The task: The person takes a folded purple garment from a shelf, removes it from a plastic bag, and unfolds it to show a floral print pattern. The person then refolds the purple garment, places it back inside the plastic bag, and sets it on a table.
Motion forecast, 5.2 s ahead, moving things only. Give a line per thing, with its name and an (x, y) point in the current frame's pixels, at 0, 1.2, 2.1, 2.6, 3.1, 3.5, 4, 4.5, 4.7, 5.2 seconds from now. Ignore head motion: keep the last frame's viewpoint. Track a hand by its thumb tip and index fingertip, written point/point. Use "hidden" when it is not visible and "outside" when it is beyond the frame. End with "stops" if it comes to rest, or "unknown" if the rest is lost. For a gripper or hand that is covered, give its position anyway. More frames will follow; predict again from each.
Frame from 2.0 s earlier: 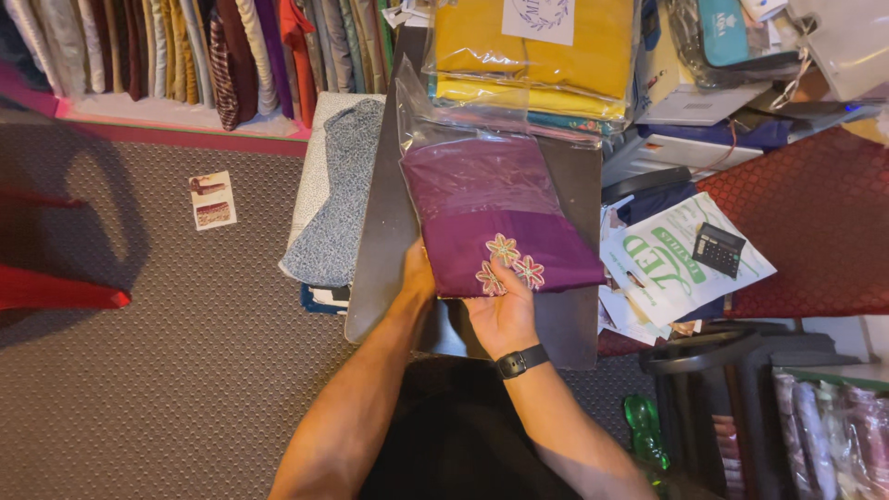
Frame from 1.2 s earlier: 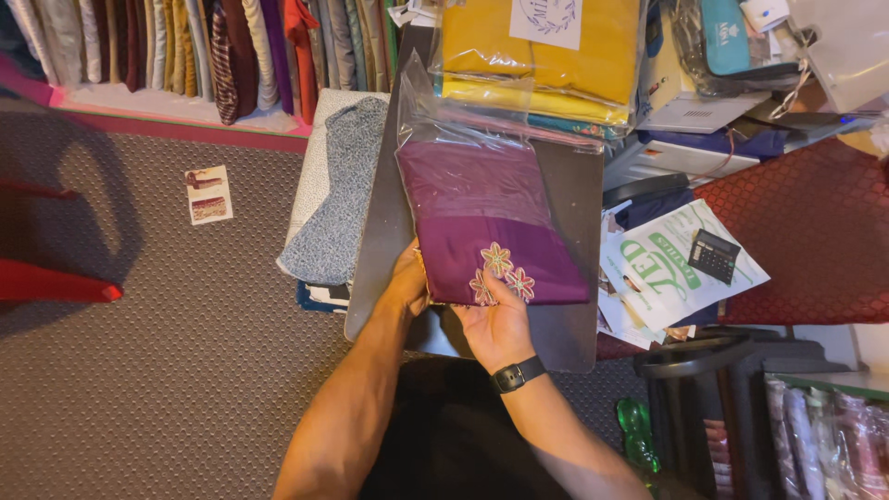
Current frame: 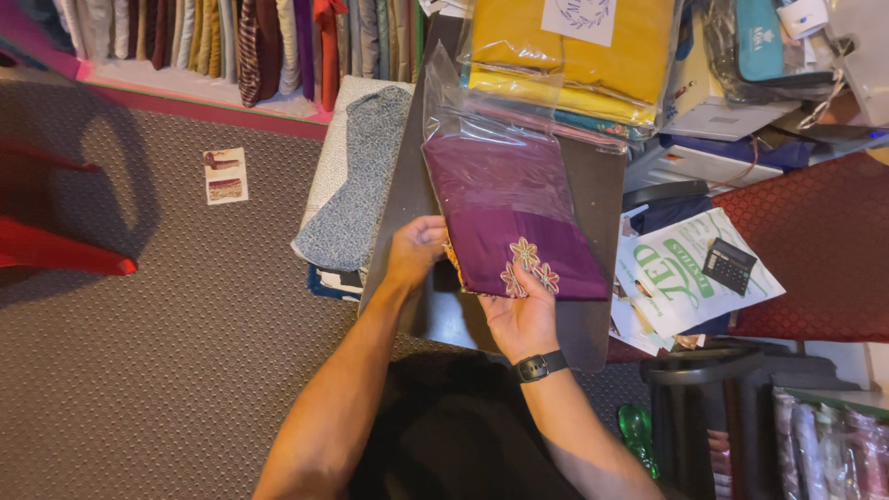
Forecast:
purple embroidered garment: (511, 219) (497, 258) (474, 240) (458, 241) (474, 249) (475, 255) (480, 224) (476, 216) (475, 211) (469, 216)
clear plastic garment bag: (496, 150) (469, 182) (452, 176) (450, 171) (454, 177) (457, 185) (459, 170) (456, 178) (455, 169) (453, 184)
left hand: (454, 240)/(451, 221) (461, 309)/(465, 317) (456, 310)/(466, 320) (468, 305)/(477, 314) (415, 316)/(424, 322) (415, 315)/(424, 320) (409, 319)/(417, 322) (431, 296)/(438, 299) (438, 290)/(444, 291) (454, 304)/(459, 302)
right hand: (517, 256)/(506, 250) (489, 309)/(491, 300) (548, 259)/(536, 256) (532, 275)/(522, 268) (601, 238)/(548, 237) (615, 269)/(566, 251) (545, 252)/(533, 247) (478, 255)/(483, 255) (471, 247)/(479, 248) (471, 261)/(492, 266)

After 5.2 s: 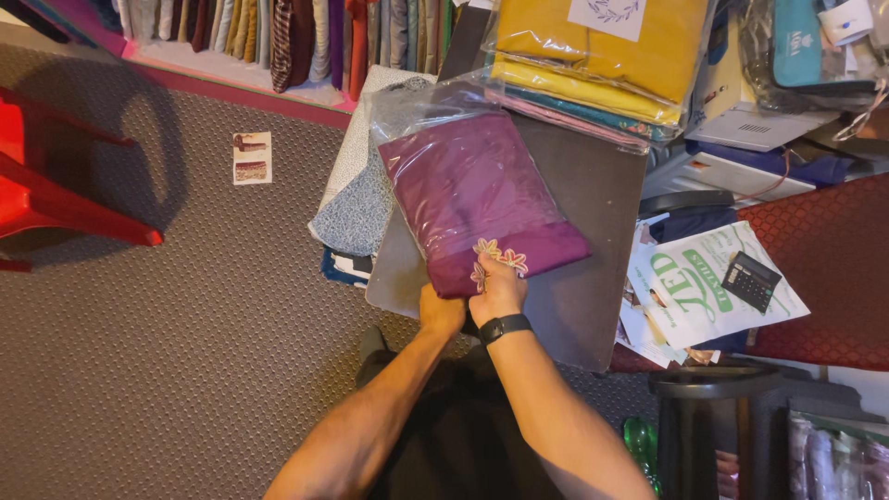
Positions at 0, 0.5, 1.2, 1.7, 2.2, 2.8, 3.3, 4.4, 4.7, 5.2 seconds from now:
purple embroidered garment: (476, 206) (464, 205) (427, 199) (453, 191) (482, 209) (447, 211) (451, 210) (461, 193) stops
clear plastic garment bag: (463, 172) (451, 184) (424, 199) (459, 205) (494, 225) (457, 231) (457, 229) (463, 217) (461, 219) (464, 211)
left hand: (456, 292)/(462, 291) (469, 298)/(470, 286) (451, 309)/(454, 319) (489, 353)/(493, 360) (411, 261)/(415, 261) (383, 214)/(395, 238) (398, 229)/(403, 234) (405, 208)/(379, 185) (456, 311)/(460, 274) (436, 286)/(408, 285)
right hand: (475, 249)/(497, 256) (497, 232)/(484, 241) (436, 243)/(447, 248) (482, 240)/(476, 232) (529, 247)/(544, 242) (472, 339)/(449, 278) (416, 324)/(412, 283) (442, 344)/(454, 278) (519, 315)/(515, 316) (514, 272)/(533, 278)

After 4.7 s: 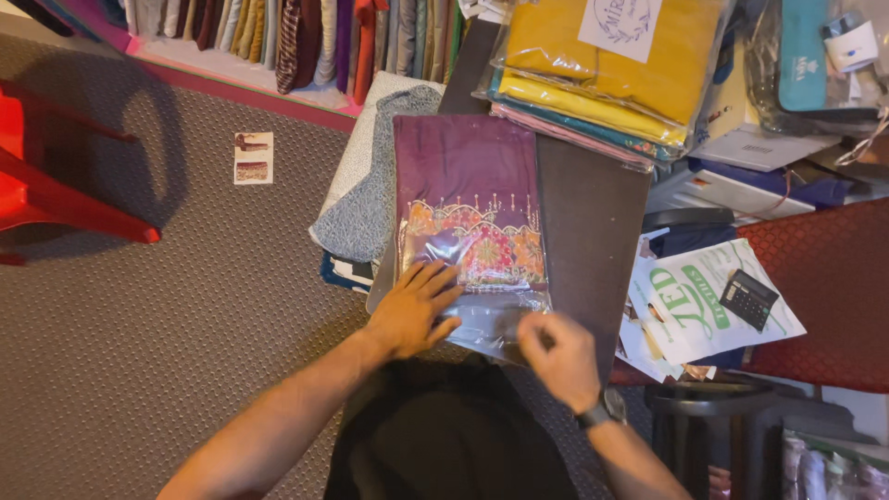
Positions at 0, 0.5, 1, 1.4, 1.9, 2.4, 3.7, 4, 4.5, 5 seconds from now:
purple embroidered garment: (469, 203) (470, 202) (508, 198) (505, 270) (496, 275) (504, 261) (499, 259) (503, 256) (622, 195) outside
clear plastic garment bag: (469, 229) (472, 220) (507, 201) (508, 258) (496, 270) (504, 258) (499, 256) (503, 253) (624, 189) outside
left hand: (462, 322)/(466, 284) (442, 295)/(412, 292) (421, 232)/(380, 134) (437, 159)/(423, 112) (442, 195)/(423, 177) (457, 152)/(466, 128) (478, 193)/(433, 184) (483, 189)/(467, 188) (521, 99)/(516, 110) outside
right hand: (526, 329)/(521, 329) (520, 283)/(538, 289) (606, 235)/(625, 216) (625, 187)/(634, 178) (569, 189)/(578, 190) (565, 193)/(574, 190) (535, 206)/(561, 195) (549, 197)/(552, 200) (713, 119)/(709, 130) (613, 45)/(601, 9)

